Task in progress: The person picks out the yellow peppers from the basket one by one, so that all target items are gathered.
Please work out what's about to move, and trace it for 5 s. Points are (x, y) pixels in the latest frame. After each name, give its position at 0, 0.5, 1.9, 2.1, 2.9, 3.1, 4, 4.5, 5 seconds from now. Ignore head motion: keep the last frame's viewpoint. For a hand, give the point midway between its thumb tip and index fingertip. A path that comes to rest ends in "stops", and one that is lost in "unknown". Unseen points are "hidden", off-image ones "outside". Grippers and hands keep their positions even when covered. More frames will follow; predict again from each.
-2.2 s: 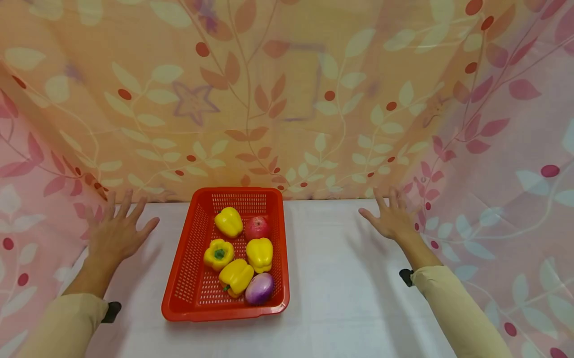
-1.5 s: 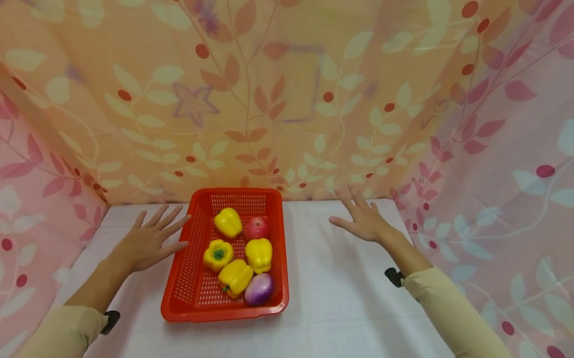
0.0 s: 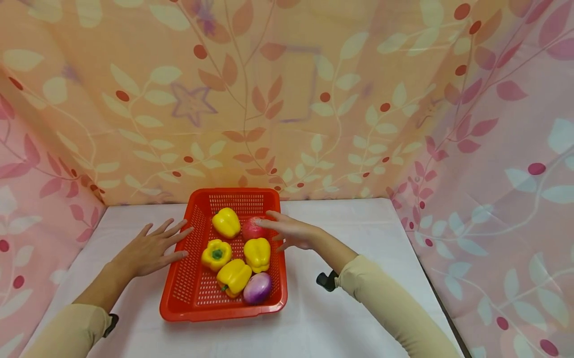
yellow bell pepper: (257, 255) (257, 255) (248, 257) (248, 257) (247, 253) (248, 251) (289, 222) (321, 210) (338, 217)
right hand: (259, 219) (244, 229) (243, 244) (241, 245) (241, 242) (242, 239) (289, 209) (325, 198) (342, 205)

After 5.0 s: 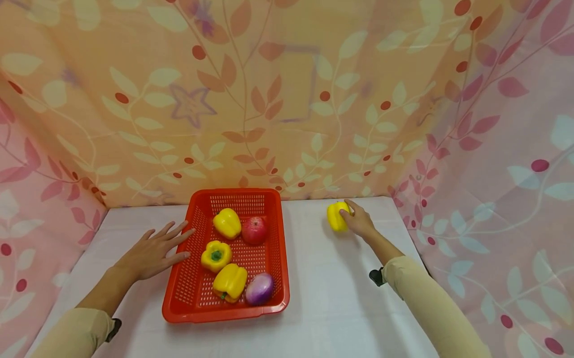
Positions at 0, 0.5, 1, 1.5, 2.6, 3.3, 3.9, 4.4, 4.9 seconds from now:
yellow bell pepper: (339, 217) (345, 218) (350, 220) stops
right hand: (343, 205) (351, 207) (357, 209) (357, 206) (287, 210) (249, 241) (230, 255) (223, 266) (216, 272)

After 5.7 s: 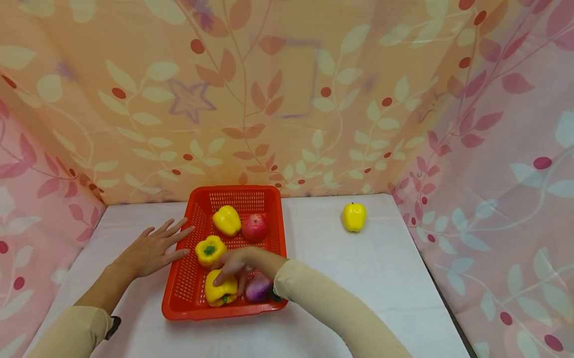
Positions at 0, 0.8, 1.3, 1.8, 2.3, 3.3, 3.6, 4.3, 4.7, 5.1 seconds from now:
yellow bell pepper: (222, 287) (220, 282) (231, 263) (262, 229) (298, 206) (321, 217) stops
right hand: (209, 283) (208, 276) (220, 257) (255, 222) (294, 198) (320, 208) (321, 209) (324, 207) (325, 203) (319, 195)

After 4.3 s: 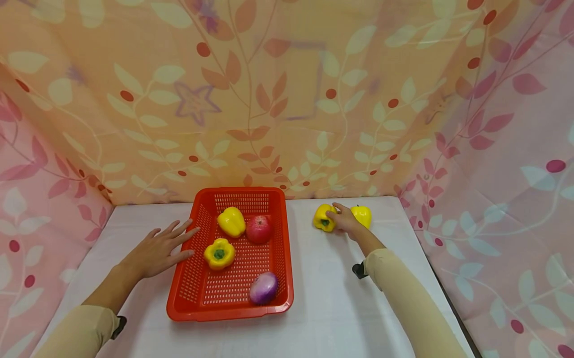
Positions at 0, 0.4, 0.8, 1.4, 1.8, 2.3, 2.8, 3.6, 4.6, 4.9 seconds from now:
right hand: (329, 209) (330, 205) (324, 197) (295, 195) (269, 205) (237, 225) (223, 235) (214, 242) (210, 247) (210, 247)

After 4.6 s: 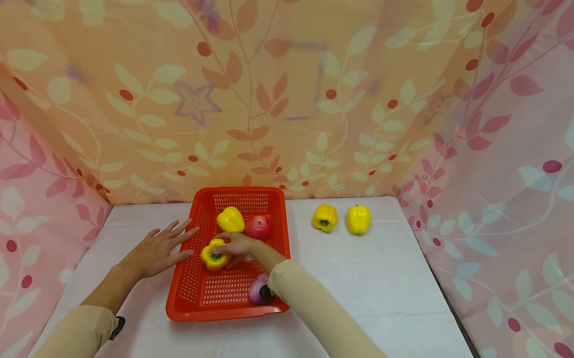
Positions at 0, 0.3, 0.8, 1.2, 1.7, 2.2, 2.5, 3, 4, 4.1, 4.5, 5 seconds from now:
yellow bell pepper: (215, 255) (216, 255) (219, 251) (225, 241) (247, 233) (290, 231) (312, 230) (340, 231) (367, 240) stops
right hand: (209, 247) (209, 247) (212, 244) (218, 235) (240, 227) (284, 223) (307, 221) (339, 223) (369, 231) stops

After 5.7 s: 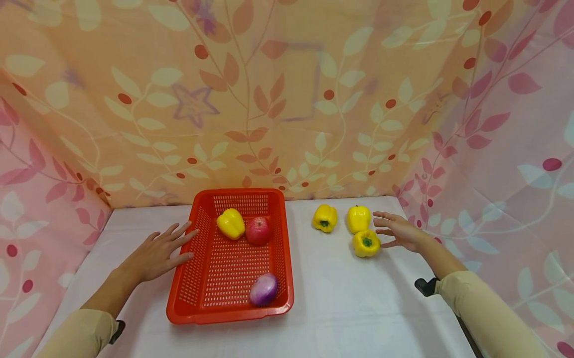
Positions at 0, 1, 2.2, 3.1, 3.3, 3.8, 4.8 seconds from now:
right hand: (374, 218) (333, 200) (254, 196) (232, 208) (230, 209) (224, 217) (220, 226)

